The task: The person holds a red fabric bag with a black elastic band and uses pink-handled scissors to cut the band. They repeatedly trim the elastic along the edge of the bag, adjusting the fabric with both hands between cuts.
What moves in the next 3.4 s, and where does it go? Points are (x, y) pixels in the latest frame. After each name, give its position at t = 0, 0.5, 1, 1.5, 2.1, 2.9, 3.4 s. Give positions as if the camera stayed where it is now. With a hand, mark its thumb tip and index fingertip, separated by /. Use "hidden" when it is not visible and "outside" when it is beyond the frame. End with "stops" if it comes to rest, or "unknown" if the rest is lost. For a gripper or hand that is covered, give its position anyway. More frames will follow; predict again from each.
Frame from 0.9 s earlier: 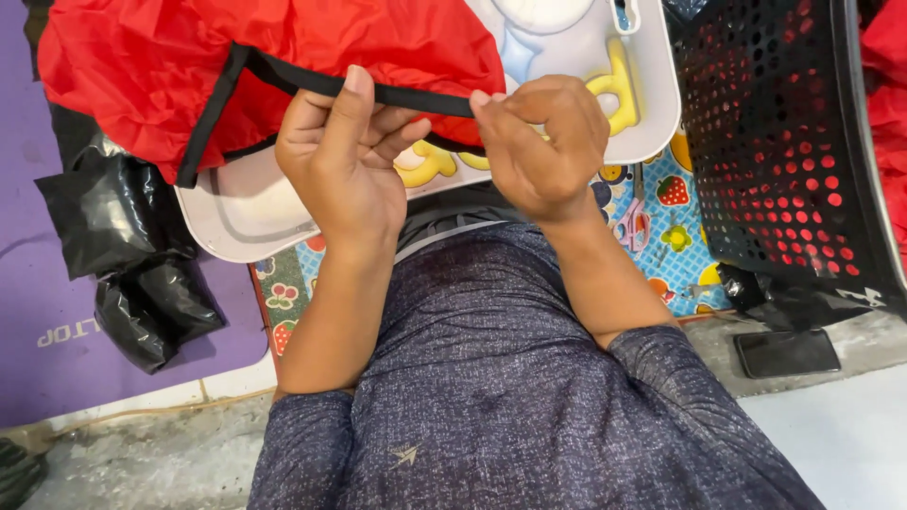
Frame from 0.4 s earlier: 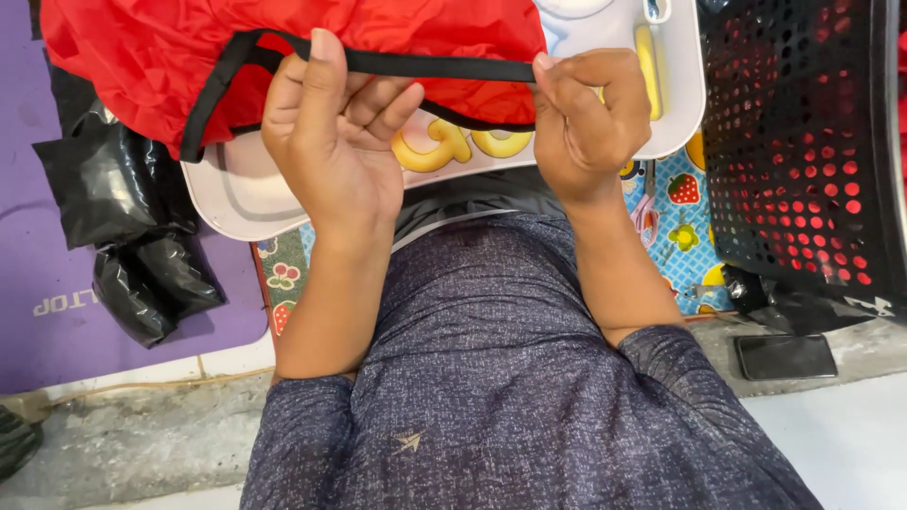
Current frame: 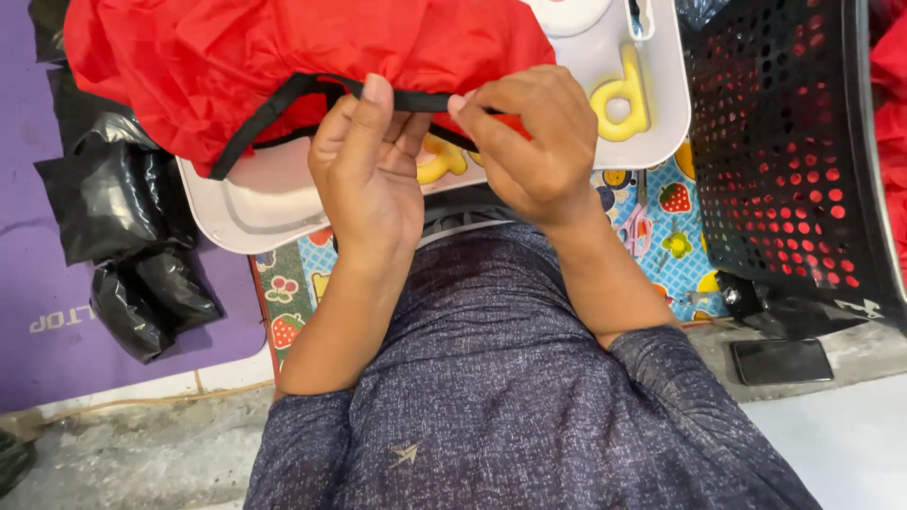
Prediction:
red fabric bag with black elastic band: (305, 57) (332, 63) (359, 59) (351, 62) (362, 77) (407, 55) (448, 28)
left hand: (365, 90)/(375, 122) (336, 79)/(360, 88) (277, 77)/(308, 89) (328, 98)/(379, 80) (341, 111)/(405, 106) (397, 108)/(412, 139) (415, 108)/(411, 94)
right hand: (456, 103)/(459, 104) (503, 73)/(499, 81) (574, 54)/(568, 82) (519, 78)/(532, 48) (522, 64)/(520, 81) (447, 107)/(441, 95) (481, 75)/(483, 90)

